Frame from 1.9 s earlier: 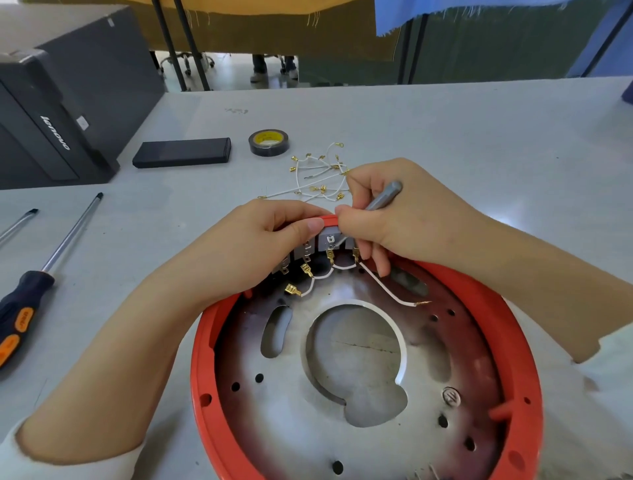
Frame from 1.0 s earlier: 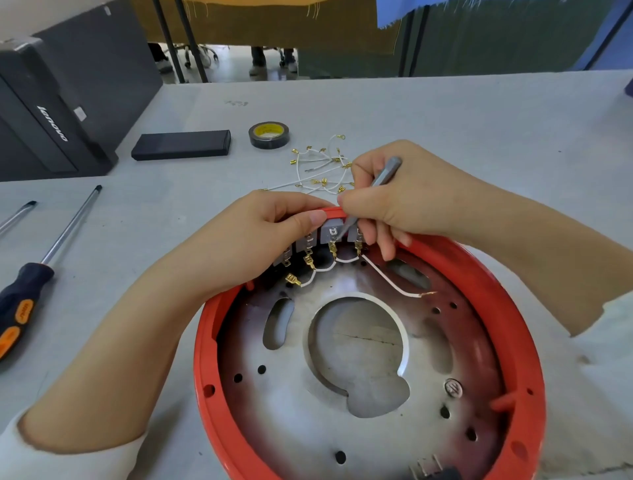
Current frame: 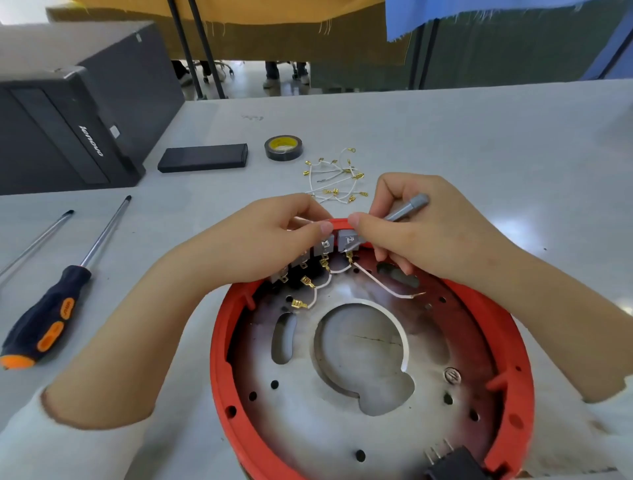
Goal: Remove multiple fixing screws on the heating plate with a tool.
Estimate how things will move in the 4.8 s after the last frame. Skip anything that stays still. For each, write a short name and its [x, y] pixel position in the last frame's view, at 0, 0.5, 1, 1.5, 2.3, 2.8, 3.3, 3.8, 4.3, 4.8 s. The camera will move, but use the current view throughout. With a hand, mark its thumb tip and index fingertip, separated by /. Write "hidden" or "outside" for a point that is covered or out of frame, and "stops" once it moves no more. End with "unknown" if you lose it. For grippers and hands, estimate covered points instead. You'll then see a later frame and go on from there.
round heating plate with red rim: [371, 358] [391, 357] [390, 356] [391, 357] [390, 357] [390, 356] [392, 356] [390, 361] [389, 360] [387, 346]
slim gray metal screwdriver: [392, 218] [409, 220] [399, 228] [389, 209] [395, 223] [366, 203] [383, 228] [373, 279] [361, 280] [405, 160]
white wire with brass terminals: [351, 265] [353, 265] [355, 264] [354, 264] [353, 268] [354, 293] [354, 293] [343, 292] [339, 288] [374, 169]
left hand: [333, 222]/[341, 227] [341, 222]/[361, 225] [344, 222]/[366, 225] [346, 221]/[368, 224] [347, 223]/[369, 224] [346, 224]/[368, 218] [346, 223]/[370, 226] [344, 222]/[364, 221] [342, 221]/[363, 225] [344, 221]/[365, 220]
right hand: [348, 216]/[378, 226] [366, 218]/[397, 227] [356, 225]/[385, 234] [356, 217]/[377, 221] [353, 224]/[380, 232] [347, 213]/[362, 227] [334, 237]/[359, 241] [333, 281]/[336, 275] [360, 278]/[359, 280] [369, 176]/[374, 180]

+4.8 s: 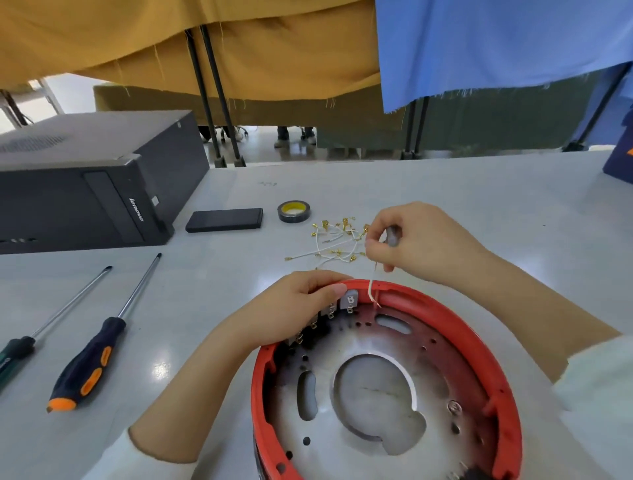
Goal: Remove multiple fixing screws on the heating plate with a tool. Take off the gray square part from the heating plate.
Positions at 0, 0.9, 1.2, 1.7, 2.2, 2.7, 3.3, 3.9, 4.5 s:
round heating plate with red rim: [384, 396] [357, 401] [355, 407] [357, 407] [341, 414] stops
slim gray metal screwdriver: [393, 236] [401, 257] [385, 283] [366, 277] hidden hidden hidden hidden hidden
white wire with brass terminals: [368, 242] [339, 244] stops
left hand: [345, 282]/[363, 281] [347, 286]/[360, 281] [340, 288]/[352, 284] [348, 308]/[350, 290] [343, 313]/[342, 294] [337, 306]/[332, 297] [339, 304]/[334, 288] [339, 301]/[328, 295] [338, 306]/[324, 300]
right hand: [365, 247]/[369, 251] [378, 258]/[390, 255] [381, 298]/[381, 294] [388, 279]/[378, 277] [341, 312]/[338, 296] [336, 315]/[334, 293] [352, 306]/[338, 290] stops

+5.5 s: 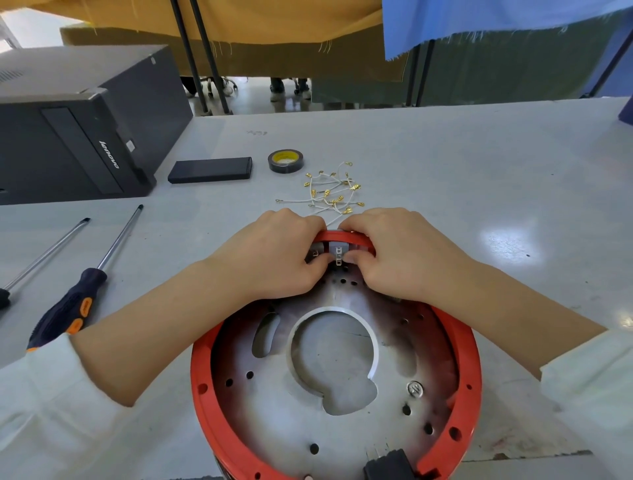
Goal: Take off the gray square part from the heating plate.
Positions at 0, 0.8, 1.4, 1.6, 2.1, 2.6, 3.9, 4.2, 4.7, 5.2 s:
round heating plate with red rim: [336, 360] [337, 361] [336, 360] [336, 362] [335, 361] [336, 360] [336, 364] [342, 370] [345, 368] [334, 375]
right hand: [339, 249]/[333, 235] [343, 250]/[337, 233] [347, 252]/[343, 234] [349, 255]/[344, 235] [353, 262]/[351, 236] [348, 251]/[337, 231] [341, 257]/[336, 232] [328, 255]/[326, 231] [326, 254]/[327, 233] [352, 254]/[363, 256]

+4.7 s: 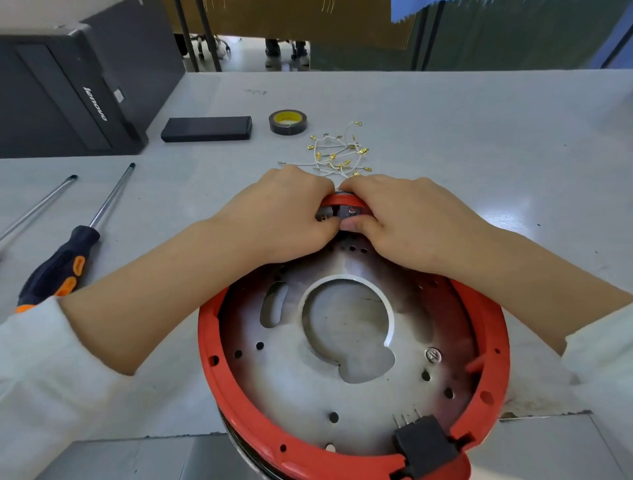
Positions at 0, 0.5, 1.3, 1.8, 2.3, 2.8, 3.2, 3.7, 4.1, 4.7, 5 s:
round heating plate with red rim: [353, 332] [342, 337] [341, 338] [338, 336] [340, 337] [337, 337] [290, 301] [284, 284] [277, 259] [286, 255] [289, 255]
gray square switch: [349, 212] [350, 215] [350, 213] [349, 213] [348, 213] [349, 214] [379, 199] [391, 221] [403, 243] [400, 254] [403, 255]
left hand: [340, 210]/[314, 214] [344, 202]/[322, 209] [341, 197]/[319, 203] [342, 201]/[319, 213] [337, 208]/[317, 217] [337, 206]/[323, 211] [365, 203]/[367, 163] [441, 299]/[395, 168] [413, 278]/[391, 207] [413, 276]/[381, 271] [418, 285]/[386, 271]
right hand: [336, 215]/[336, 195] [362, 217]/[374, 219] [366, 216]/[375, 211] [360, 220]/[374, 210] [364, 217]/[371, 207] [363, 218]/[370, 205] [381, 216]/[402, 219] [403, 215]/[406, 233] [400, 252]/[403, 252] [388, 263]/[400, 252] [387, 270]/[406, 260]

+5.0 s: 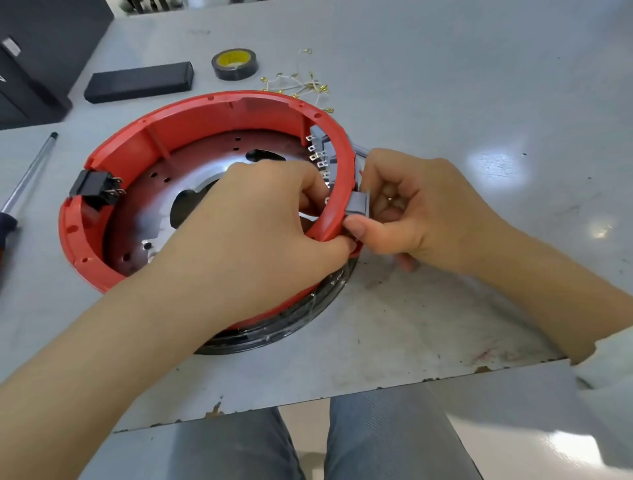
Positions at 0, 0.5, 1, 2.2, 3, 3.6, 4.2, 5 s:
gray square switch: [357, 204] [353, 208] [346, 204] [344, 210] [346, 220] [349, 218] [350, 218] [359, 223]
left hand: [372, 237]/[337, 226] [408, 227]/[339, 222] [368, 193]/[321, 224] [361, 237]/[337, 217] [353, 257]/[323, 230] [347, 265]/[328, 235] [344, 266]/[330, 239] [342, 267]/[346, 243]
right hand: [336, 224]/[364, 210] [363, 234]/[365, 222] [346, 236]/[350, 217] [342, 211]/[357, 227] [330, 254]/[351, 223] [347, 254]/[364, 227] [345, 250]/[364, 226] [348, 255]/[382, 233]

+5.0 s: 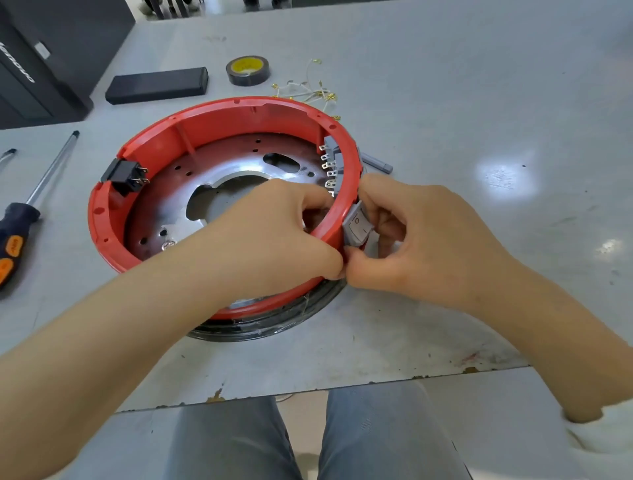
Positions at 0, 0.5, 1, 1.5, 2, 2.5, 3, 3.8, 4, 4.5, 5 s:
round heating plate with red rim: [228, 215] [229, 213] [225, 211] [212, 211] [205, 214] [208, 213] [203, 210] stops
gray square switch: [357, 226] [361, 219] [364, 219] [377, 192] [383, 123] [372, 109] [370, 108] [366, 105] stops
left hand: [341, 267]/[346, 244] [353, 249]/[345, 227] [347, 251]/[340, 233] [340, 244]/[330, 232] [349, 170]/[317, 173] [347, 167]/[315, 184] [350, 196]/[296, 191] [335, 220]/[305, 209] [332, 210]/[313, 194] [339, 198]/[298, 208] [329, 208]/[301, 209]
right hand: [347, 256]/[378, 236] [341, 240]/[374, 224] [369, 235]/[377, 220] [373, 206]/[376, 180] [382, 127]/[382, 116] [372, 108]/[371, 99] [338, 117]/[347, 126] [322, 213]/[337, 197] [321, 224]/[339, 202] [329, 218]/[336, 205] [321, 232]/[340, 198]

